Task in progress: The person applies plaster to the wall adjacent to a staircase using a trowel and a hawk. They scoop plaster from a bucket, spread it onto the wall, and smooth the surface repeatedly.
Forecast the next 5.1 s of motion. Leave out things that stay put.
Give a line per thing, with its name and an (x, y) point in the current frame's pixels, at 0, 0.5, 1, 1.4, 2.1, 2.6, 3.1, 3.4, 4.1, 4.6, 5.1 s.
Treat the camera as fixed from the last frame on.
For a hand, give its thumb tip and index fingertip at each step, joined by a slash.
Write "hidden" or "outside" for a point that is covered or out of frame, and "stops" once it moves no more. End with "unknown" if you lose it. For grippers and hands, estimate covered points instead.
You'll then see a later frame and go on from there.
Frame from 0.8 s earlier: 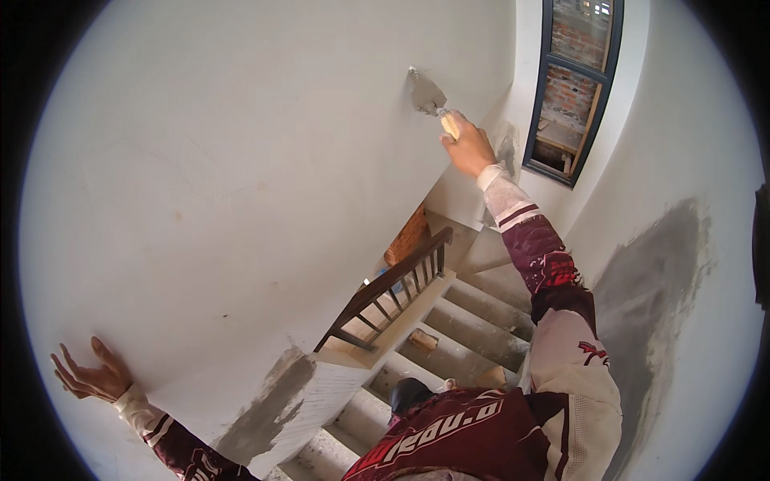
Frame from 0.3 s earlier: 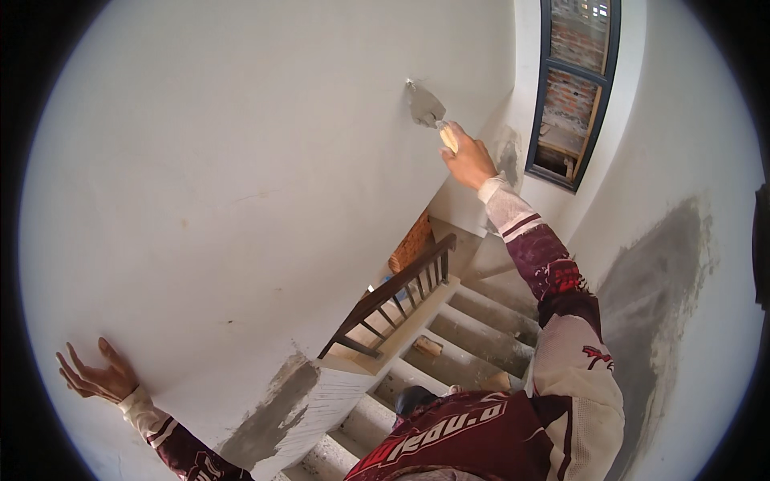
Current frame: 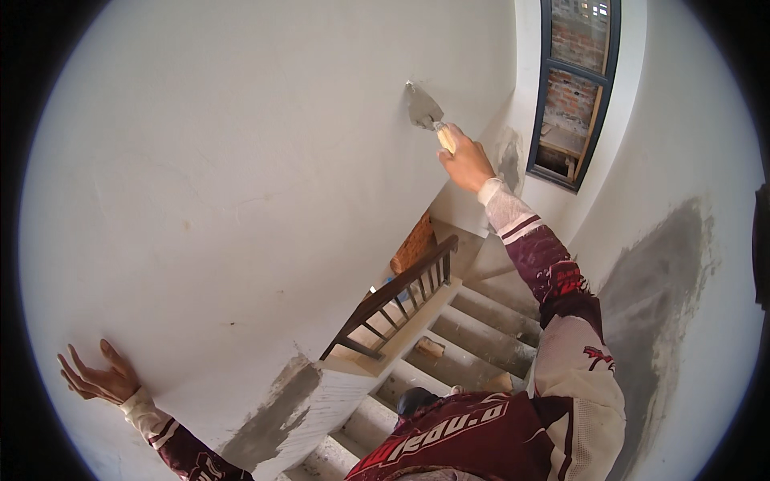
pointed trowel with wooden handle: (430, 114) (430, 115) (426, 118) (426, 120) (423, 126) (421, 124) (412, 114) (410, 110) (405, 112) (413, 122) (408, 124)
left hand: (99, 337)/(66, 342) (97, 337)/(63, 341) (96, 338)/(62, 342) (95, 339)/(62, 342) (95, 340)/(60, 343) (93, 338)/(57, 340) (103, 338)/(64, 337) (107, 336)/(70, 327) (113, 335)/(74, 321) (111, 334)/(73, 321) unknown
right hand: (445, 151)/(450, 126) (441, 153)/(445, 134) (443, 159)/(447, 128) (444, 165)/(448, 132) (439, 162)/(444, 136) (437, 162)/(441, 140) (428, 144)/(429, 136) (422, 142)/(425, 133) (418, 149)/(422, 135) (427, 175)/(435, 136) (419, 179)/(430, 141)

